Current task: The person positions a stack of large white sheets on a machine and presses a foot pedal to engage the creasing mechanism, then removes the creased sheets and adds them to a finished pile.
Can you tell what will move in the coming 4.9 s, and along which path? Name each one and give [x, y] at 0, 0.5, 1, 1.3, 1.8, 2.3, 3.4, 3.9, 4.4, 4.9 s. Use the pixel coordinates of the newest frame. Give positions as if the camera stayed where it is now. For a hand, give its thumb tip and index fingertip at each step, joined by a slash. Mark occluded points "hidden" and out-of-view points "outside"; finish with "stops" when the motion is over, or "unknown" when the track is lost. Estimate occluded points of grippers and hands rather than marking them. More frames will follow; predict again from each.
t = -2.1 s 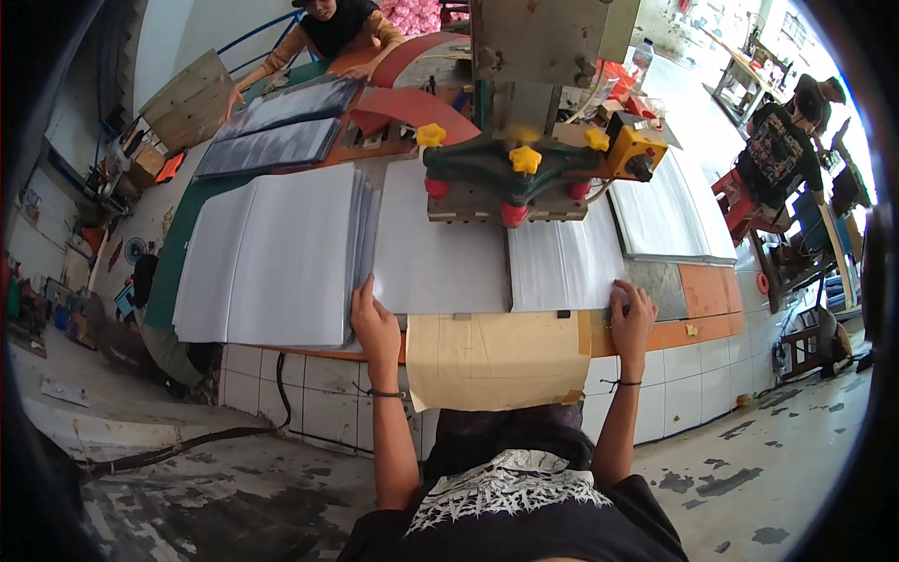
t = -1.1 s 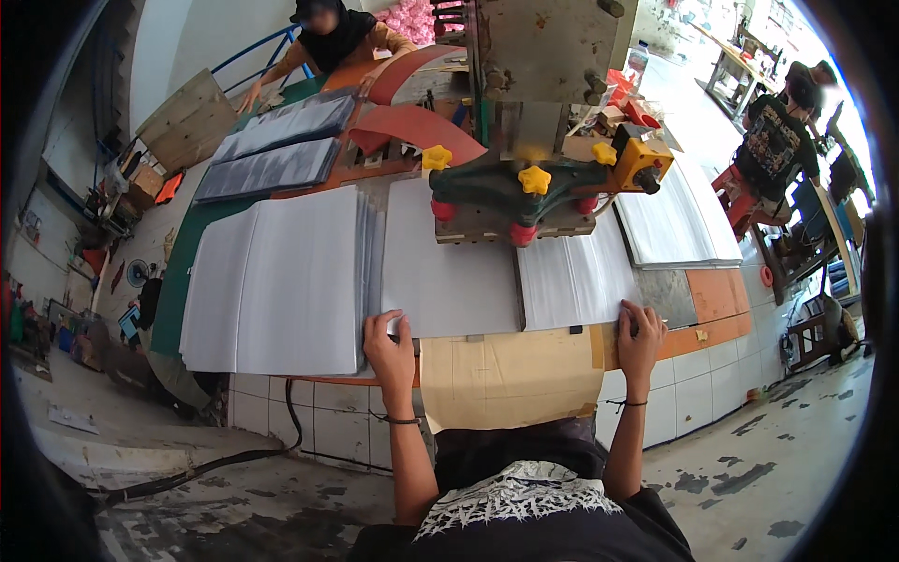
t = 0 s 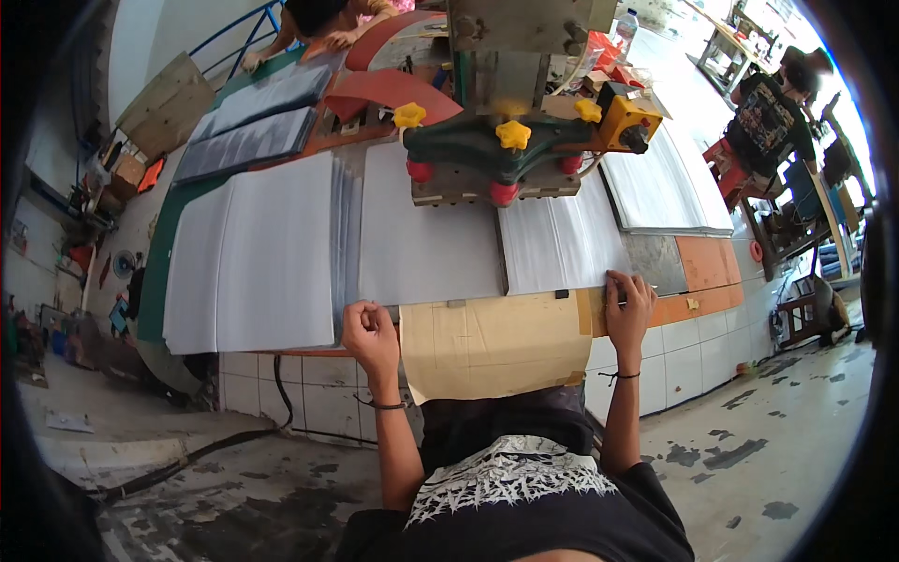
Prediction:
left hand: [375, 306]/[374, 307] [362, 301]/[361, 298] [292, 247]/[278, 230] [243, 226]/[217, 213] [251, 230]/[222, 214] [248, 227]/[221, 213] [247, 228]/[220, 214] [250, 226]/[223, 215] [239, 212]/[219, 214] [238, 212]/[219, 214]
right hand: [613, 283]/[612, 274] [618, 279]/[628, 263] [620, 274]/[636, 261] [623, 275]/[637, 263] [709, 275]/[715, 275] [717, 287]/[717, 284] [714, 286]/[716, 281] [657, 267]/[666, 256] [602, 267]/[617, 252] [598, 258]/[617, 238]

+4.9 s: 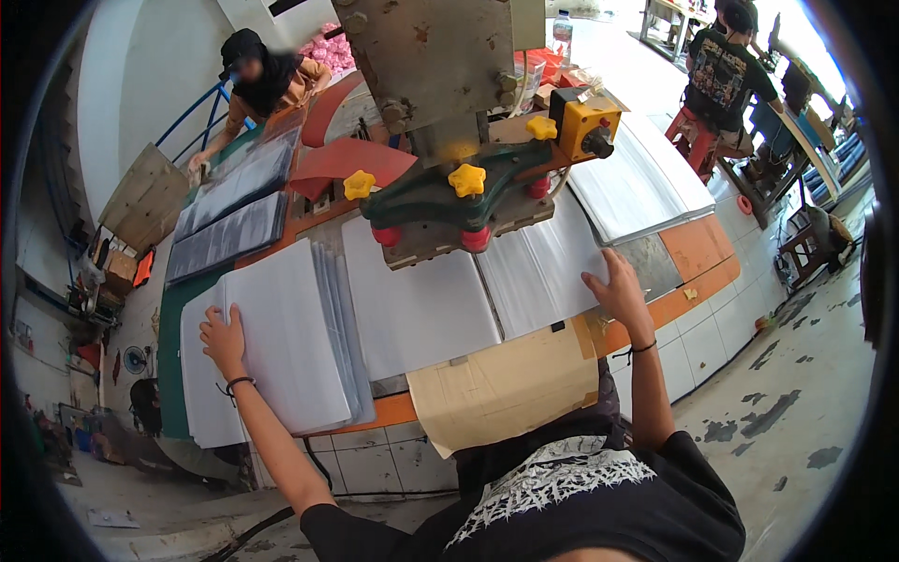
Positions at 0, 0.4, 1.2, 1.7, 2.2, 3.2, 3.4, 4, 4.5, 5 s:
white sheet set with clear plastic sleeves: [476, 270] [476, 270] [476, 270] [479, 267] [479, 266] [636, 183] [637, 185] [650, 180] [654, 173] [644, 175]
right hand: [587, 276]/[602, 251] [574, 275]/[592, 251] [583, 268]/[601, 250] [578, 279]/[592, 254] [589, 278]/[600, 243] [715, 154]/[711, 153] [713, 167]/[706, 172] [719, 178]/[725, 180] [718, 184]/[726, 195] [697, 192]/[713, 210]

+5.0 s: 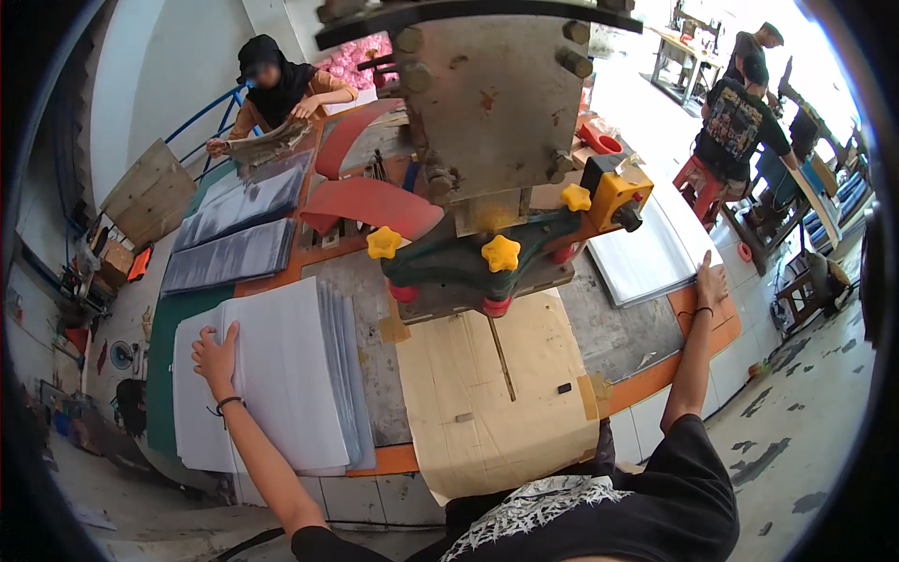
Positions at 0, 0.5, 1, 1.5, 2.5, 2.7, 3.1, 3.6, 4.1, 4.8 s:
left hand: [235, 326]/[211, 331] [240, 318]/[215, 324] [243, 318]/[219, 305] stops
right hand: [707, 250]/[721, 268] [683, 293]/[697, 285] [658, 350]/[680, 335] [645, 354]/[663, 335] [654, 356]/[659, 355] [655, 357]/[659, 357] [666, 353]/[664, 354] [647, 359]/[649, 351] [687, 351]/[686, 345] [693, 313]/[696, 318]

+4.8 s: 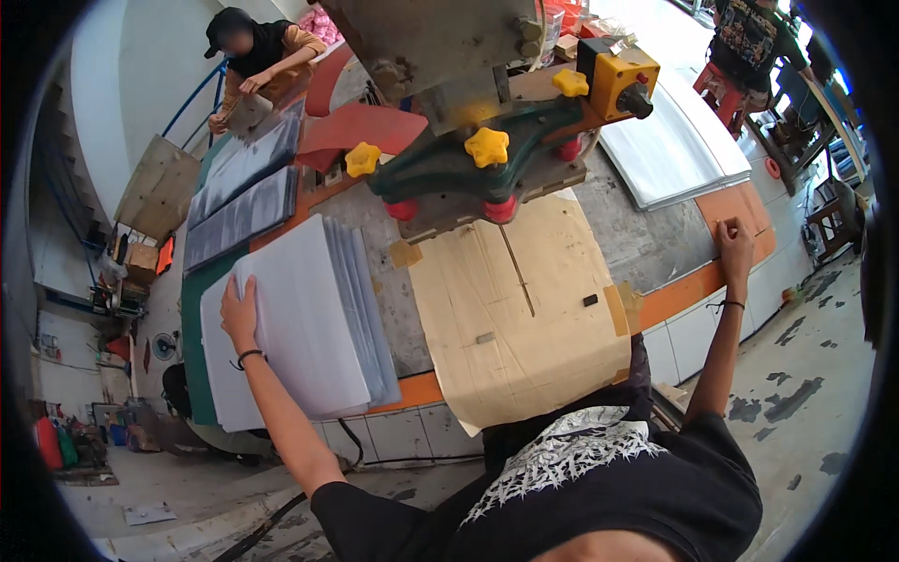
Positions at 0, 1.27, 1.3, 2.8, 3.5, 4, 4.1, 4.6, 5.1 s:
right hand: [721, 220]/[725, 226] [722, 202]/[725, 208] [722, 202]/[725, 208] [730, 204]/[737, 200] [723, 200]/[729, 203] [725, 201]/[722, 199] [725, 201]/[722, 200] [717, 205]/[719, 202] [731, 205]/[733, 202]

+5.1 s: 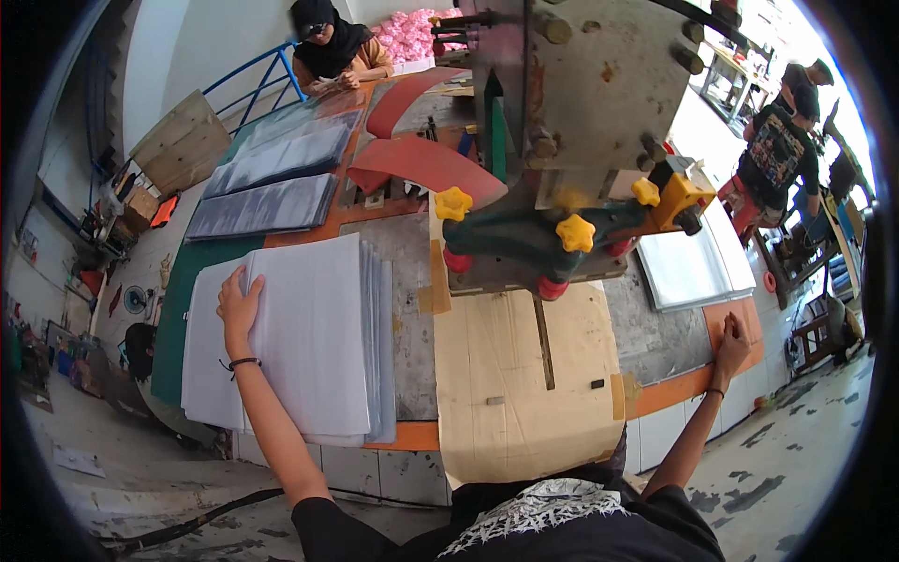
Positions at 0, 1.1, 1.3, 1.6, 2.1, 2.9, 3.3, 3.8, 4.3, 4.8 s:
white sheet set with clear plastic sleeves: [267, 334] [267, 334] [267, 334] [267, 334] [264, 334] [281, 362] stops
left hand: [261, 279]/[241, 268] [268, 279]/[246, 264] [271, 276]/[248, 261] [273, 275]/[249, 259] [260, 276]/[240, 262] [391, 438]/[354, 397] [371, 439]/[363, 418] [376, 427]/[369, 421] [379, 425]/[361, 419] [357, 439]/[348, 423]
right hand: [730, 317]/[731, 313] [729, 310]/[734, 312] [729, 312]/[733, 307] [731, 311]/[735, 302] [720, 312]/[723, 310] [735, 316]/[731, 307] [810, 335]/[813, 325] unknown

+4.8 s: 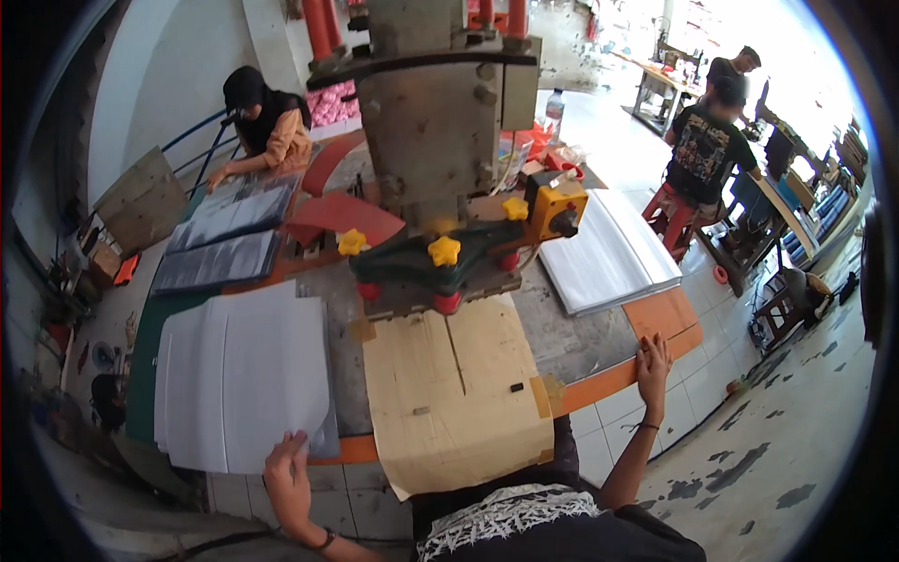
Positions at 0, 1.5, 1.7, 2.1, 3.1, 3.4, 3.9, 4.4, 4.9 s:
white sheet set with clear plastic sleeves: [239, 384] [360, 432] [339, 444] [375, 436] [453, 334] stops
left hand: [309, 451]/[300, 437] [353, 513]/[339, 492] [344, 536]/[324, 505] [376, 515]/[357, 491] [378, 404]/[366, 388] [375, 392]/[365, 378] [344, 393]/[309, 379] [344, 401]/[323, 382] [352, 392]/[334, 382]
right hand: [639, 353]/[644, 342] [470, 427]/[465, 417] [454, 426]/[454, 406] [503, 411]/[502, 394] [567, 313]/[570, 299] [569, 329]/[571, 318] [575, 337]/[574, 331] stops

